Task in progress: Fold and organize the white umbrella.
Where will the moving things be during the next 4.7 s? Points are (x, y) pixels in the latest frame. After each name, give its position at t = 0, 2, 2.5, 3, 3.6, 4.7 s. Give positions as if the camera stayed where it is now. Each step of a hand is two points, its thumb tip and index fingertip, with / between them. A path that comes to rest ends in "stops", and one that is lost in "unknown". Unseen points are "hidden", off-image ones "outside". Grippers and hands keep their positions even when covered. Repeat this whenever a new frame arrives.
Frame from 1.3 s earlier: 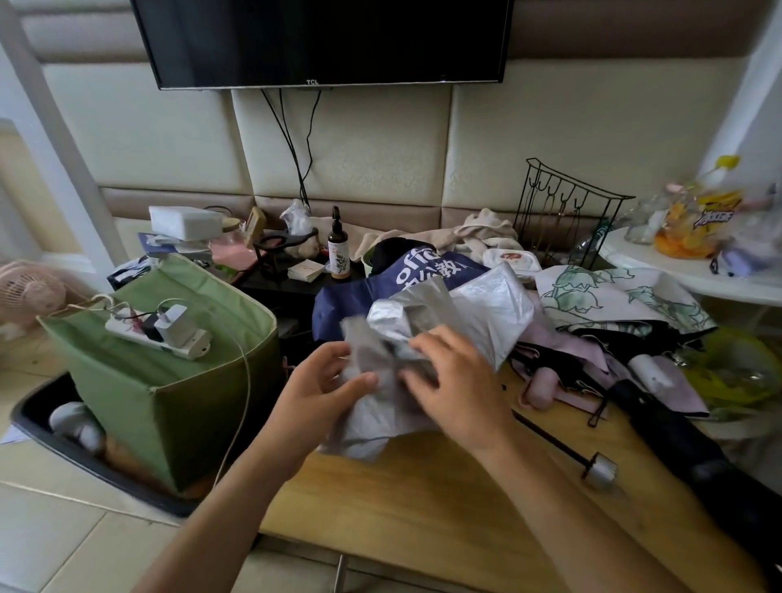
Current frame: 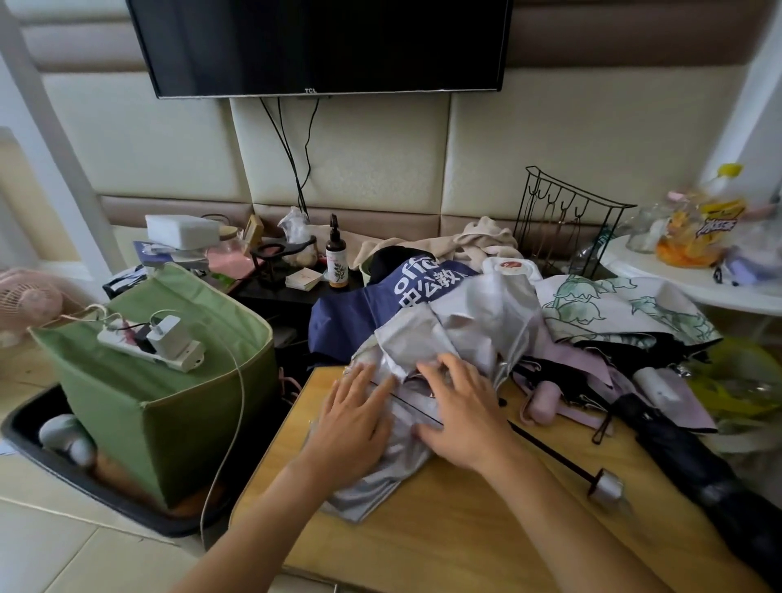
silver-white folding umbrella: (415, 367) (405, 379) (404, 380) (410, 380) (405, 376) (406, 383)
right hand: (410, 420)/(418, 365) (478, 410)/(478, 386) (458, 415)/(464, 395) (480, 408)/(464, 359) (389, 490)/(388, 413) (426, 406)/(434, 390)

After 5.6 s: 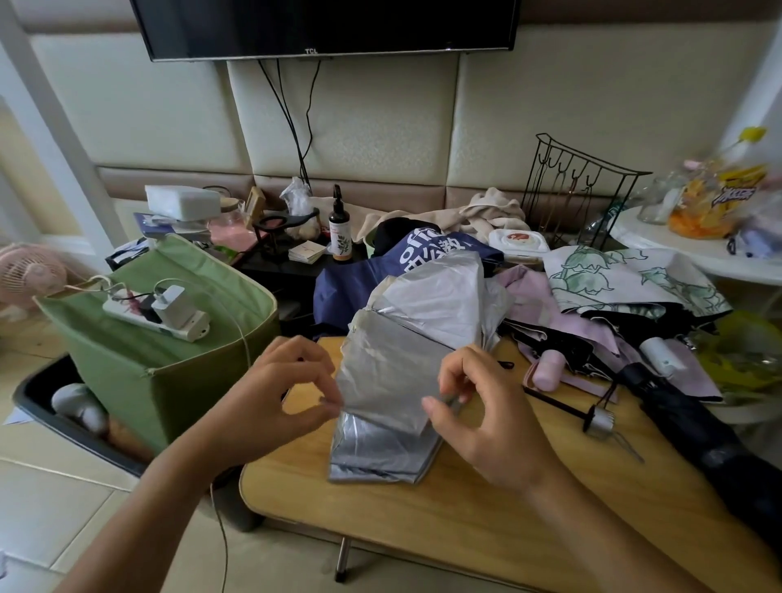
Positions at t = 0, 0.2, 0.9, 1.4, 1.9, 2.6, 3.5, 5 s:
silver-white folding umbrella: (409, 348) (415, 347) (414, 340) (415, 349) (417, 344) (415, 334) (412, 346) (421, 334)
left hand: (342, 412)/(341, 405) (328, 411)/(346, 400) (363, 374)/(371, 365) (395, 372)/(383, 348) (410, 453)/(410, 442) (402, 400)/(399, 394) (426, 501)/(424, 459) (381, 415)/(393, 407)
right hand: (424, 399)/(446, 393) (397, 454)/(409, 413) (409, 364)/(412, 349) (481, 320)/(493, 350) (467, 317)/(479, 339) (420, 368)/(421, 364) (430, 353)/(448, 382) (404, 448)/(397, 387)

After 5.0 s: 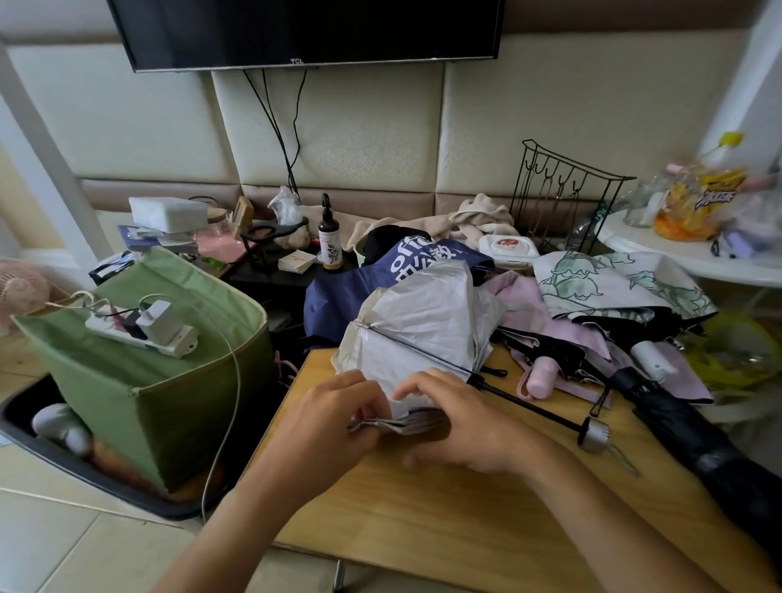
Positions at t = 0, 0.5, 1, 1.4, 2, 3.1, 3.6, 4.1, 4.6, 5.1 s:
silver-white folding umbrella: (413, 346) (410, 352) (408, 362) (409, 358) (402, 363) (402, 363) (403, 359) (403, 360) (399, 365) (401, 367)
left hand: (374, 431)/(387, 423) (375, 429)/(387, 414) (307, 433)/(360, 439) (386, 418)/(392, 415) (403, 443)/(401, 423) (364, 380)/(374, 385) (354, 367)/(378, 362) (385, 409)/(375, 360) (370, 389)/(393, 383) (349, 386)/(355, 385)
right hand: (399, 464)/(390, 400) (389, 432)/(389, 411) (384, 472)/(390, 465) (409, 417)/(409, 415) (436, 343)/(450, 320) (409, 411)/(393, 407) (408, 396)/(414, 377) (416, 386)/(419, 388) (397, 412)/(412, 367) (408, 425)/(412, 390)

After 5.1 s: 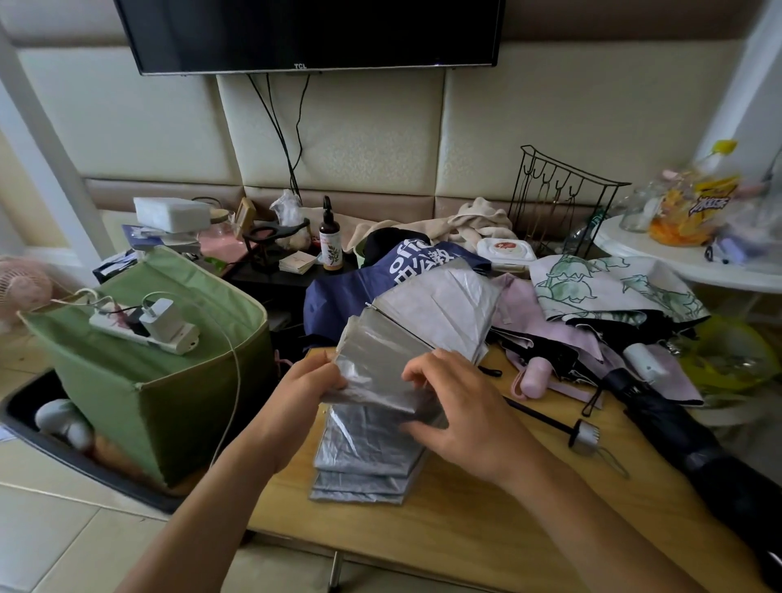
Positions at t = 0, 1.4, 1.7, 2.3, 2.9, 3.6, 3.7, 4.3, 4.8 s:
silver-white folding umbrella: (397, 364) (407, 363) (404, 359) (392, 370) (393, 387) (411, 383) (412, 380) (401, 377) (398, 382)
left hand: (346, 382)/(352, 382) (423, 428)/(412, 375) (428, 437)/(410, 373) (407, 424)/(407, 385) (370, 410)/(349, 388) (419, 409)/(420, 363) stops
right hand: (403, 421)/(407, 386) (469, 359)/(451, 358) (459, 334)/(478, 306) (407, 414)/(395, 391) (417, 431)/(412, 434) (458, 367)/(448, 369) (480, 349)/(484, 345) (450, 329)/(454, 299) (430, 382)/(451, 317)

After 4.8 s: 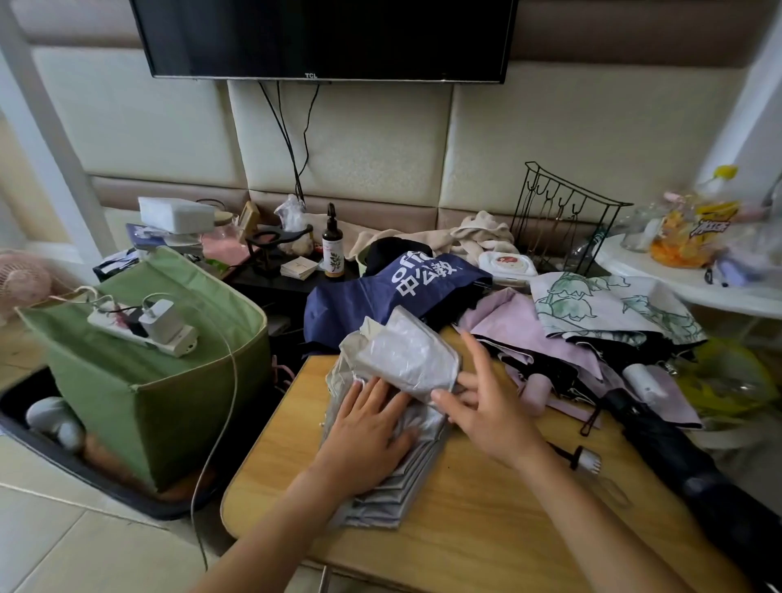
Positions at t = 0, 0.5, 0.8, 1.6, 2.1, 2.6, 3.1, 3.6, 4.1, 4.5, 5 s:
silver-white folding umbrella: (397, 394) (396, 415) (404, 407) (417, 382) (419, 396) (402, 411) (381, 425) (382, 416) (387, 417) (389, 428) (386, 434)
left hand: (417, 423)/(416, 376) (387, 397)/(401, 377) (404, 422)/(404, 379) (416, 437)/(419, 383) (417, 438)/(422, 386) (408, 420)/(419, 401) (375, 427)/(360, 428) (403, 440)/(410, 395) (416, 460)/(411, 401) (390, 390)/(399, 416) (376, 361)/(375, 411)
right hand: (429, 395)/(453, 330) (428, 395)/(412, 389) (446, 356)/(464, 320) (486, 292)/(488, 289) (480, 300)/(497, 343) (433, 374)/(428, 360) (379, 459)/(378, 423) (434, 434)/(406, 446) (407, 404)/(431, 387) (398, 402)/(420, 391) (404, 374)/(398, 398)

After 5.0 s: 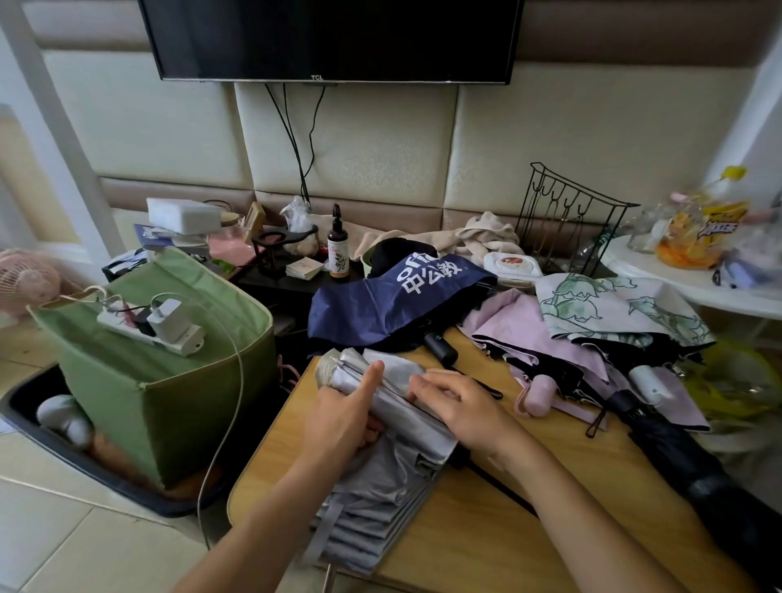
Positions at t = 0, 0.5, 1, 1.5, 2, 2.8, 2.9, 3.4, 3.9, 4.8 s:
silver-white folding umbrella: (391, 434) (390, 436) (392, 432) (391, 433) (393, 428) (397, 430) (400, 432) (380, 455) (375, 449) (371, 451)
left hand: (381, 361)/(380, 411) (376, 388)/(373, 399) (373, 387)/(371, 391) (370, 384)/(367, 388) (371, 389)/(369, 399) (384, 417)/(382, 416) (383, 392)/(392, 422) (351, 366)/(370, 393) (369, 363)/(367, 369) (379, 357)/(369, 336)
right hand: (409, 374)/(402, 398) (402, 377)/(431, 382) (418, 368)/(433, 364) (446, 341)/(469, 351) (433, 326)/(438, 350) (464, 316)/(460, 322) (445, 319)/(444, 325) (401, 379)/(408, 369) (413, 354)/(416, 350) (412, 357)/(413, 350)

